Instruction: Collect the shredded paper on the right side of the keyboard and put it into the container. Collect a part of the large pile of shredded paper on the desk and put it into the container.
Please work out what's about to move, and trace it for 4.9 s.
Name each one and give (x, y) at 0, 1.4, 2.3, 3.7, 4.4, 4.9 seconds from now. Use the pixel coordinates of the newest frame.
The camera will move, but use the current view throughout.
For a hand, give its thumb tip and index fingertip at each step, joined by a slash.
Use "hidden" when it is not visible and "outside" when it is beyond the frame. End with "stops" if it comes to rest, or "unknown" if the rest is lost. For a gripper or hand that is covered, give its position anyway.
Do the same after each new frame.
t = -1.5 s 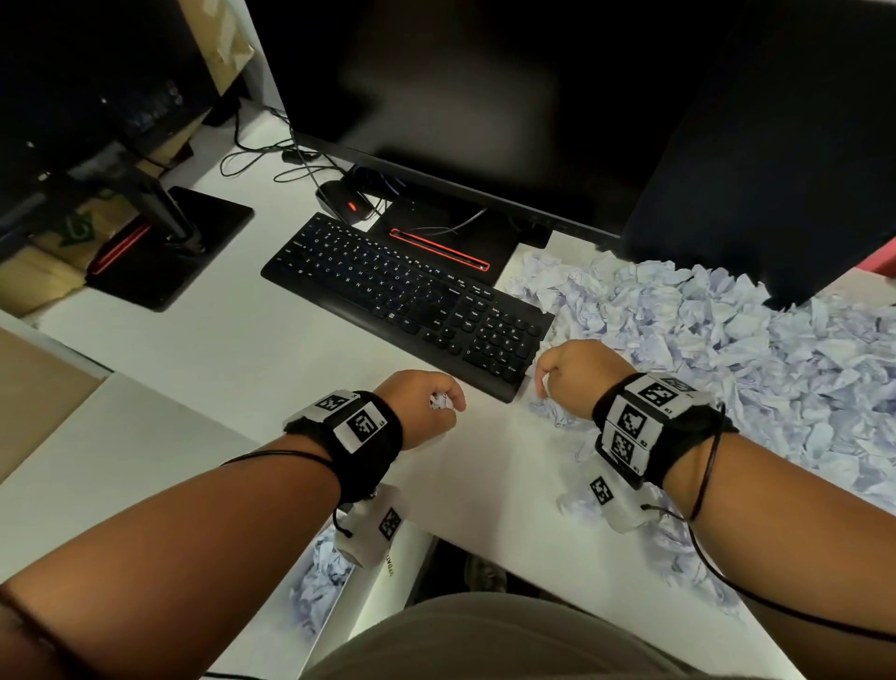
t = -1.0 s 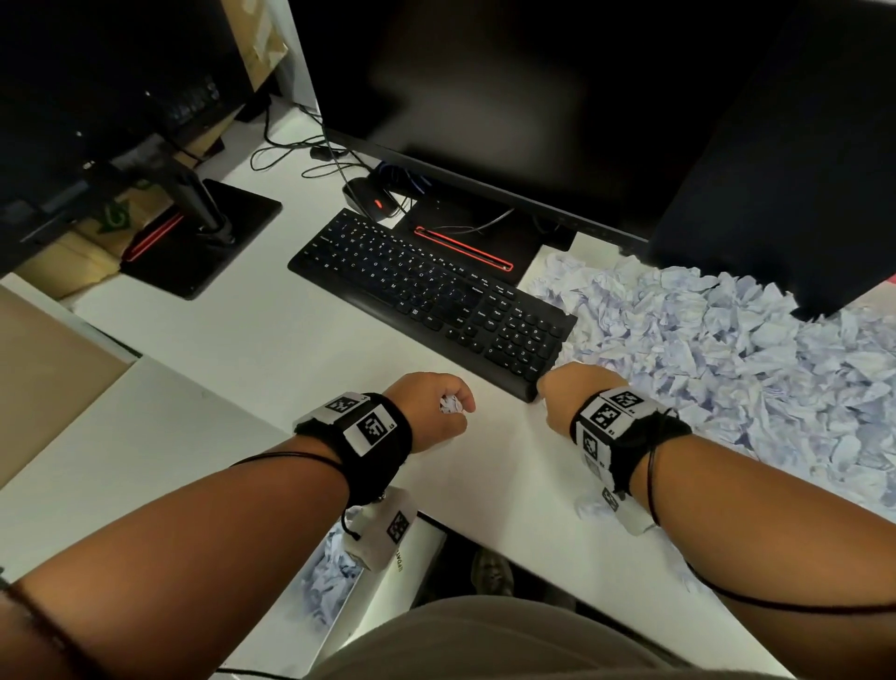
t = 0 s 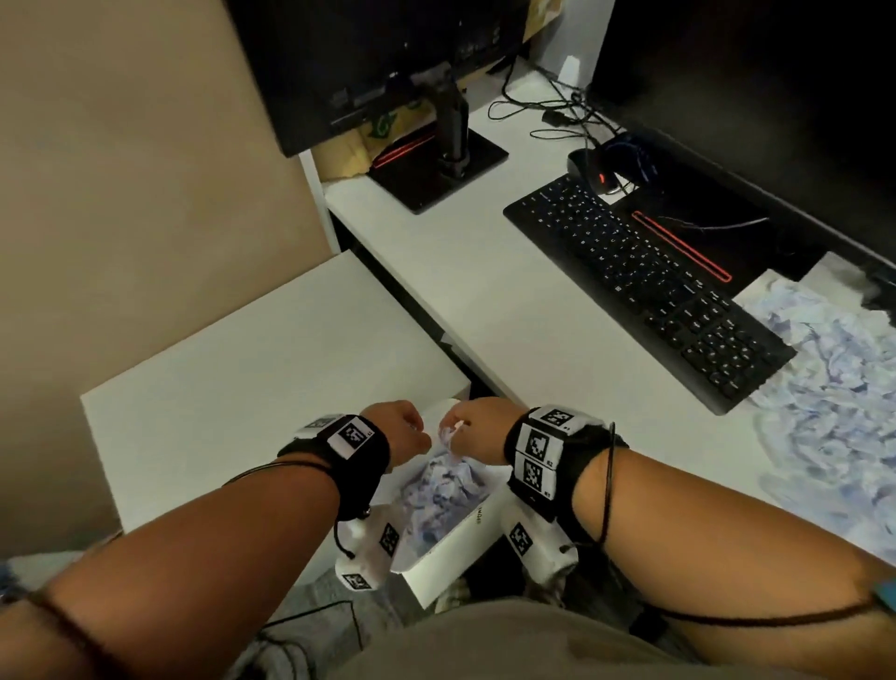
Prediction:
handful of crumpled white paper: hidden hidden (792, 538) (786, 493) (808, 474) outside
handful of crumpled white paper: hidden hidden outside (862, 554) outside outside
left hand: (427, 439)/(423, 430) (429, 439)/(425, 408) (794, 572)/(800, 520) (785, 503)/(786, 478) (817, 461)/(812, 453) outside
right hand: (450, 437)/(440, 430) (542, 444)/(515, 438) outside (872, 596)/(849, 561) outside outside

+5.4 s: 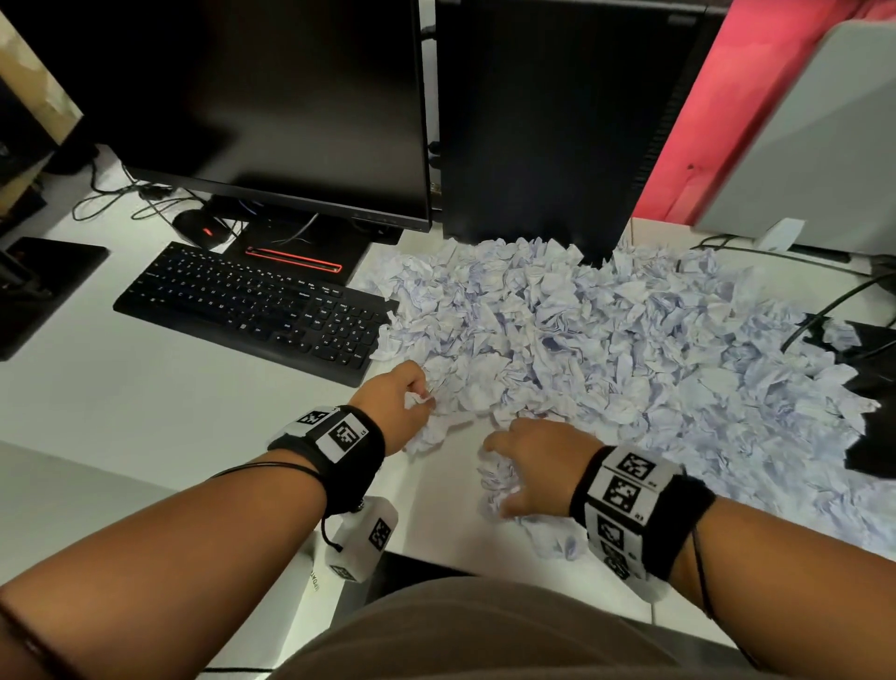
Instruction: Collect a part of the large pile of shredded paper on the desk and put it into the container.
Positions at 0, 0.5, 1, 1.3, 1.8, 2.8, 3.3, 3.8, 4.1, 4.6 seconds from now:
handful of crumpled white paper: (419, 407) (424, 416) (450, 416) (466, 456) (478, 472) (420, 429) (347, 447) (164, 554) (109, 620) (122, 638)
handful of crumpled white paper: (497, 474) (492, 449) (520, 428) (540, 470) (528, 473) (490, 456) (425, 433) (198, 509) (140, 571) (149, 609)
left hand: (422, 403)/(426, 399) (452, 414)/(425, 413) (440, 422)/(471, 410) (480, 472)/(491, 469) (479, 484)/(476, 465) (429, 429)/(412, 435) (359, 446)/(349, 452) (170, 559)/(168, 567) (113, 626)/(103, 635) (115, 638)/(98, 646)
right hand: (492, 507)/(484, 448) (493, 450)/(484, 431) (516, 438)/(505, 426) (518, 481)/(527, 470) (522, 497)/(534, 443) (500, 438)/(482, 436) (414, 437)/(402, 412) (164, 543)/(160, 508) (105, 608)/(109, 570) (80, 587)/(107, 536)

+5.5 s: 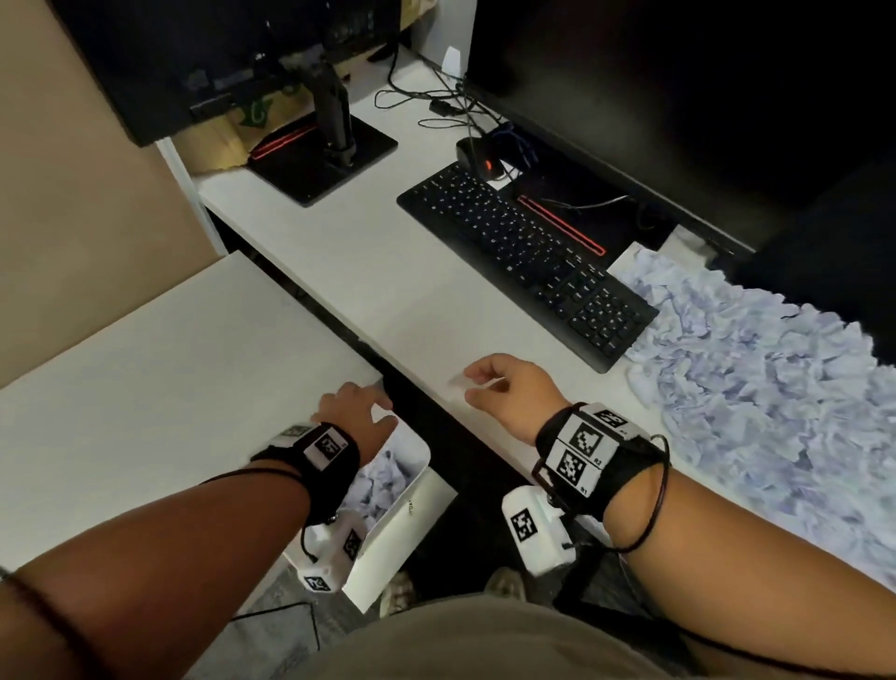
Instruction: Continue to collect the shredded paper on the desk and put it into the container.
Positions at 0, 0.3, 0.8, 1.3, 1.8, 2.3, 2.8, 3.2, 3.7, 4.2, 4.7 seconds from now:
handful of crumpled white paper: hidden hidden (653, 392) (643, 401) (647, 397) (663, 404) (632, 426) (624, 417) (632, 414) (613, 419) (622, 400)
handful of crumpled white paper: hidden hidden (692, 445) (736, 440) (665, 441) (706, 417) (677, 432) (676, 431) (665, 450) (677, 435) (689, 419)
left hand: (392, 414)/(387, 405) (524, 355)/(522, 348) (654, 408)/(657, 388) (639, 419)/(649, 393) (637, 404)/(657, 400) (628, 433)/(664, 426) (612, 407)/(633, 418) (600, 386)/(625, 398) (614, 395)/(633, 405) (626, 442)/(617, 397) (637, 411)/(618, 402)
right hand: (465, 393)/(461, 377) (600, 405)/(603, 387) (729, 460)/(707, 433) (745, 451)/(785, 453) (680, 468)/(681, 445) (736, 434)/(729, 390) (688, 435)/(707, 432) (705, 436)/(686, 420) (692, 451)/(679, 440) (662, 463)/(631, 437) (722, 433)/(705, 394)

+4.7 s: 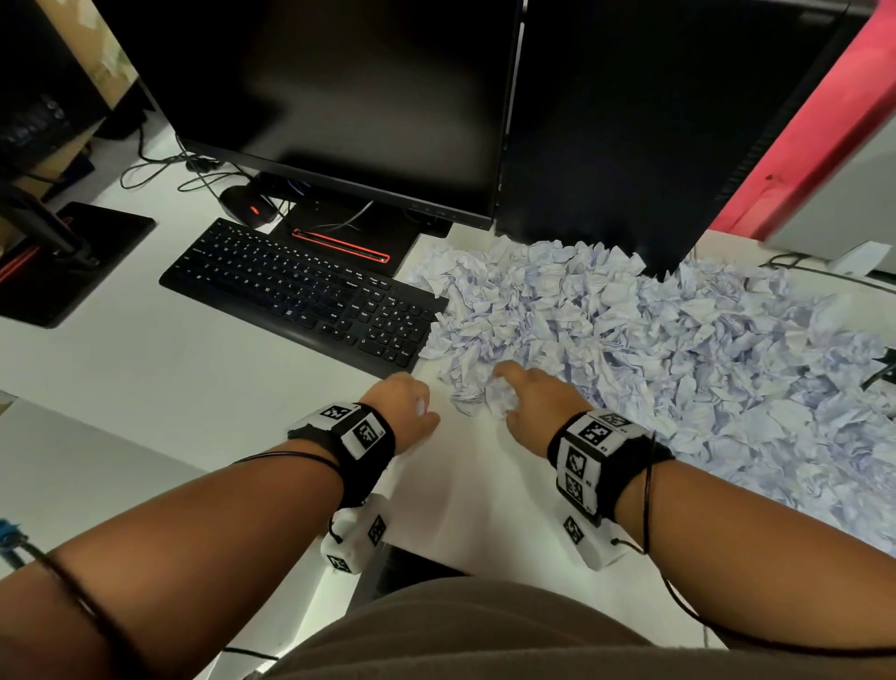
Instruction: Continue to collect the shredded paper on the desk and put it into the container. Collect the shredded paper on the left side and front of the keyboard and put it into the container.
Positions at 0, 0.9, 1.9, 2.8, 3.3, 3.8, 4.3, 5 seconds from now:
handful of crumpled white paper: (421, 407) (430, 406) (309, 413) (104, 595) (171, 591) hidden hidden hidden
handful of crumpled white paper: (501, 395) (486, 425) (370, 409) (180, 546) (202, 568) hidden hidden hidden
left hand: (436, 413)/(421, 410) (445, 411)/(437, 400) (332, 415)/(316, 394) (117, 594)/(108, 593) (163, 595)/(150, 581) (191, 499)/(197, 495) (402, 363)/(406, 325) (423, 290)/(431, 250)
right hand: (513, 406)/(495, 371) (479, 441)/(481, 411) (350, 419)/(355, 409) (121, 557)/(164, 529) (138, 536)/(162, 512) (304, 384)/(315, 364) (453, 360)/(455, 291) (488, 348)/(487, 324)

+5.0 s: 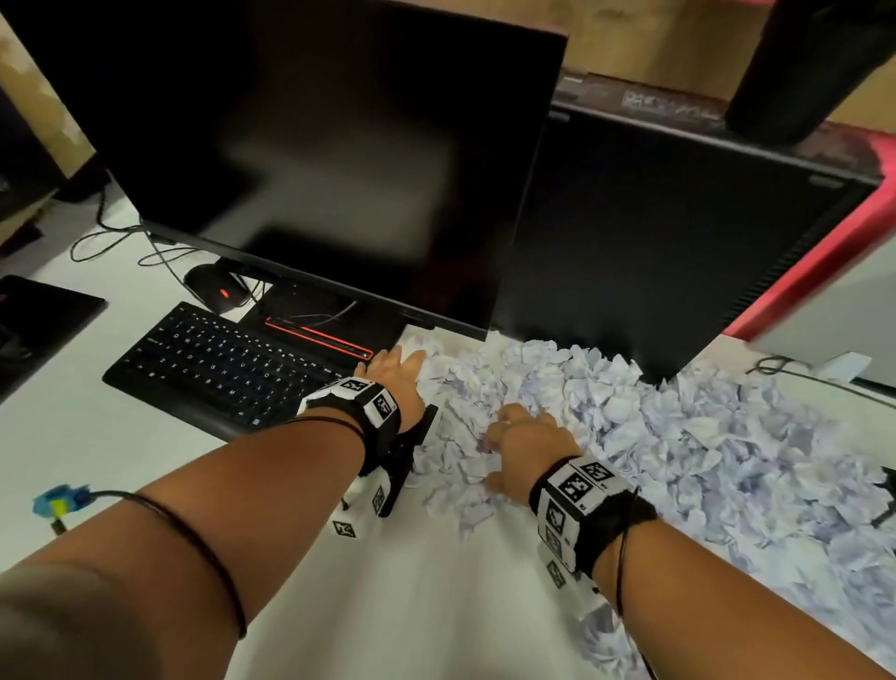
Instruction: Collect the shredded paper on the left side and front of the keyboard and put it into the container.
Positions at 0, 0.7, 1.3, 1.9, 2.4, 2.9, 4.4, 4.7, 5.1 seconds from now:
handful of crumpled white paper: hidden (467, 446) (428, 496) (402, 508) (432, 455) hidden (464, 388) (467, 403) (464, 408)
handful of crumpled white paper: (489, 449) (524, 457) (476, 487) (475, 476) (476, 470) (570, 437) (573, 430) (570, 434) (518, 471)
left hand: (411, 398)/(420, 351) (444, 451)/(472, 414) (432, 544)/(429, 473) (385, 500)/(380, 506) (426, 458)/(424, 455) (435, 387)/(418, 387) (463, 390)/(462, 380) (462, 404)/(471, 388) (462, 420)/(470, 395)
right hand: (484, 476)/(481, 441) (536, 464)/(524, 441) (476, 497)/(473, 456) (475, 467)/(473, 455) (446, 473)/(471, 479) (556, 428)/(581, 451) (587, 436)/(556, 430) (558, 435)/(552, 428) (495, 474)/(503, 469)

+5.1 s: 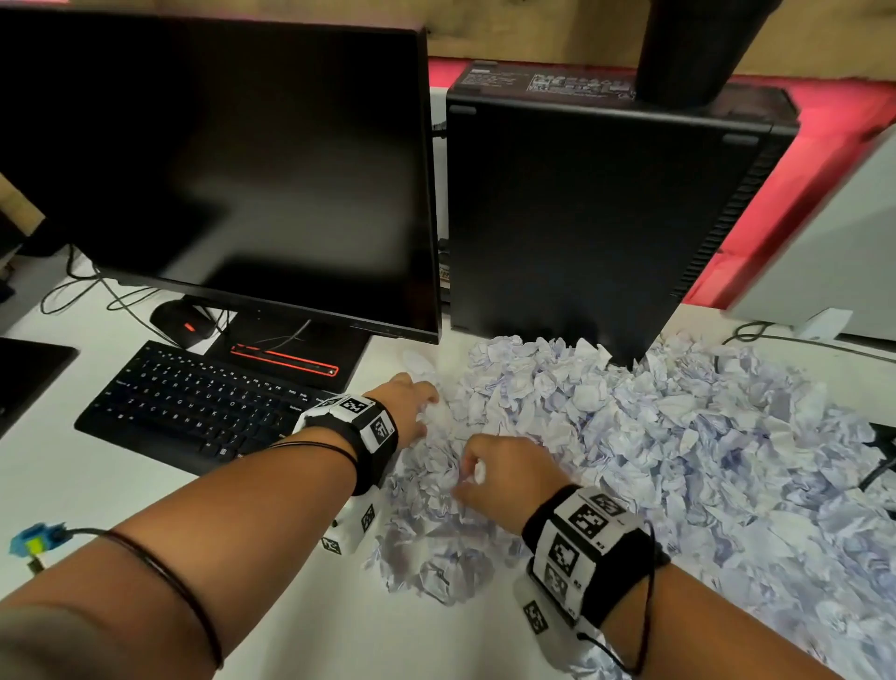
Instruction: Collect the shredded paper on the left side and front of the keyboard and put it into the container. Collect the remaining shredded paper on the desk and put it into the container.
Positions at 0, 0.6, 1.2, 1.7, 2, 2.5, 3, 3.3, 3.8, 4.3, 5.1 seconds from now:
handful of crumpled white paper: (430, 414) (419, 400) (366, 450) (369, 542) (387, 565) (379, 538) (133, 657) outside outside outside hidden
handful of crumpled white paper: (477, 472) (467, 508) (463, 506) (455, 564) (469, 561) (449, 532) (255, 579) outside outside outside hidden
left hand: (427, 426)/(435, 399) (436, 402)/(406, 410) (360, 452)/(368, 453) (368, 553)/(390, 533) (381, 574)/(398, 550) (379, 543)/(385, 513) (160, 655)/(152, 669) outside outside outside outside
right hand: (454, 479)/(463, 472) (466, 516)/(460, 500) (486, 514)/(443, 514) (458, 584)/(442, 541) (484, 557)/(477, 550) (441, 552)/(430, 521) (239, 632)/(197, 580) outside outside outside (305, 606)/(285, 615)

